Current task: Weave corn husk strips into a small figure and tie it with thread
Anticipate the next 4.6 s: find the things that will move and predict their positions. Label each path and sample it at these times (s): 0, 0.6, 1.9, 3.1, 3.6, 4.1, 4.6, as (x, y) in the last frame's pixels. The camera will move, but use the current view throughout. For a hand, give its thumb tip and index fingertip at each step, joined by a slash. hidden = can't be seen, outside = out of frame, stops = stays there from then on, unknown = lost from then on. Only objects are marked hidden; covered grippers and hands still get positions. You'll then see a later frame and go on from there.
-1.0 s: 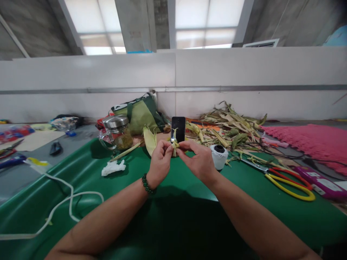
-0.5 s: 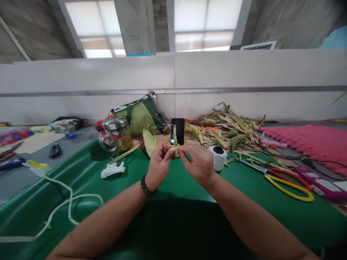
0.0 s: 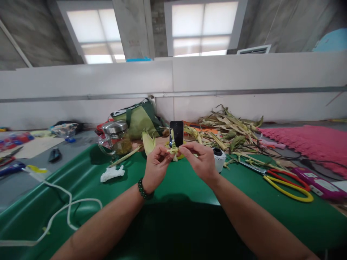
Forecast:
left hand: (177, 153)/(170, 155) (180, 154)/(172, 157) (176, 149)/(171, 154) (181, 156)/(175, 160) (178, 154)/(179, 147) (181, 163)/(182, 161) (181, 161)/(184, 158)
right hand: (180, 148)/(177, 150) (178, 154)/(177, 154) (178, 150)/(181, 149) (174, 153)/(179, 153) (172, 155)/(170, 149) (176, 156)/(179, 152) (176, 152)/(177, 156)

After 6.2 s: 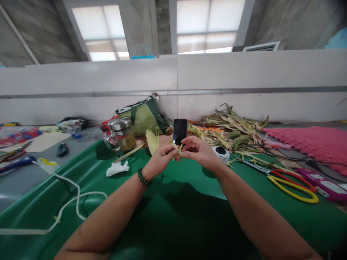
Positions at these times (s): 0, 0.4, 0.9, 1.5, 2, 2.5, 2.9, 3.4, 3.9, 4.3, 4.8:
small woven corn husk figure: (179, 150) (180, 151) (180, 153) (179, 154) (179, 142) (179, 148) (180, 150) (178, 147) (177, 148) (180, 151) (184, 148)
left hand: (183, 150)/(180, 159) (184, 152)/(182, 157) (184, 154)/(184, 158) (186, 155)/(185, 159) (180, 147)/(181, 136) (185, 155)/(187, 152) (183, 152)/(181, 159) (180, 146)/(181, 152) (179, 148)/(178, 152) (184, 156)/(184, 163) (193, 157)/(185, 157)
right hand: (180, 155)/(182, 144) (180, 153)/(181, 149) (184, 147)/(187, 153) (181, 150)/(188, 160) (184, 142)/(183, 150) (182, 147)/(185, 154) (187, 142)/(191, 151) (175, 155)/(180, 158) (178, 153)/(182, 159) (180, 149)/(187, 158) (183, 148)/(185, 148)

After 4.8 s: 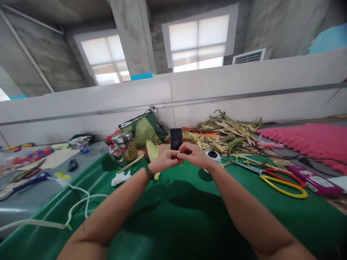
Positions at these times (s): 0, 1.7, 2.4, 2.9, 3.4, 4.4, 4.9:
left hand: (186, 163)/(180, 163) (174, 146)/(178, 154) (178, 154)/(178, 159) (177, 152)/(176, 153) (173, 148)/(175, 155) (183, 159)/(178, 162) (182, 153)/(179, 159)
right hand: (177, 155)/(180, 155) (178, 149)/(184, 158) (178, 148)/(183, 158) (174, 159)/(180, 165) (175, 162)/(181, 167) (175, 153)/(185, 162) (178, 148)/(181, 159)

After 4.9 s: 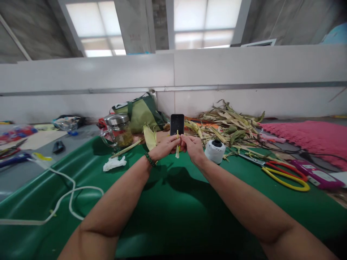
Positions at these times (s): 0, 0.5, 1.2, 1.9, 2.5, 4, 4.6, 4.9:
left hand: (185, 139)/(180, 146) (182, 138)/(181, 135) (180, 143)/(178, 124) (174, 129)/(171, 120) (182, 138)/(180, 142) (180, 137)/(177, 143) stops
right hand: (180, 134)/(183, 146) (179, 133)/(181, 141) (178, 148)/(181, 144) (180, 138)/(180, 138) (181, 136)/(183, 141) (173, 145)/(175, 150) (175, 145)/(178, 153) (176, 145)/(180, 153)

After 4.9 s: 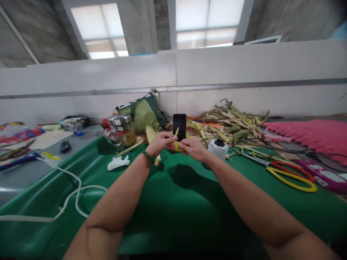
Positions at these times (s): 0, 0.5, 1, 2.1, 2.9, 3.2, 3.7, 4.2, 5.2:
small woven corn husk figure: (176, 138) (180, 140) (179, 134) (181, 144) (181, 144) (181, 141) (183, 142) (183, 141) (182, 137)
left hand: (180, 137)/(178, 141) (185, 144)/(183, 145) (183, 134)/(184, 132) (188, 146)/(186, 150) (187, 144)/(185, 148) (186, 141)/(187, 142) (186, 146)/(186, 145) (188, 146)/(185, 151) (187, 142)/(186, 142)
right hand: (179, 145)/(182, 153) (180, 137)/(184, 141) (182, 135)/(185, 135) (183, 137)/(191, 147) (184, 134)/(190, 146) (182, 135)/(183, 138) (184, 133)/(183, 138) (181, 146)/(181, 144) (184, 139)/(184, 140)

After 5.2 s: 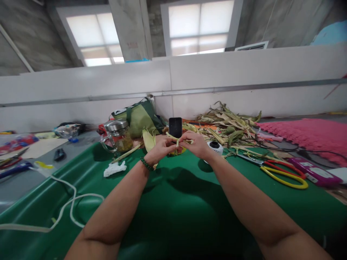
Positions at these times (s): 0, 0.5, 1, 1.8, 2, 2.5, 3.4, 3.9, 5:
small woven corn husk figure: (177, 140) (178, 140) (178, 140) (180, 142) (180, 143) (180, 145) (179, 142) (177, 162) (183, 169)
short corn husk strip: hidden hidden hidden hidden hidden hidden (186, 132) (183, 143) (184, 143)
left hand: (182, 146)/(182, 145) (173, 130)/(179, 144) (180, 139)/(180, 142) (185, 143)/(182, 150) (182, 143)/(180, 149) (184, 142)/(181, 150) (185, 142)/(180, 151) (136, 128)/(139, 129) (150, 158)/(150, 161)
right hand: (180, 142)/(180, 143) (181, 141)/(179, 142) (178, 142)/(176, 143) (180, 137)/(184, 137) (180, 135)/(182, 131) (180, 137)/(184, 142) (191, 126)/(192, 130) (178, 147)/(182, 149) (180, 142)/(177, 142)

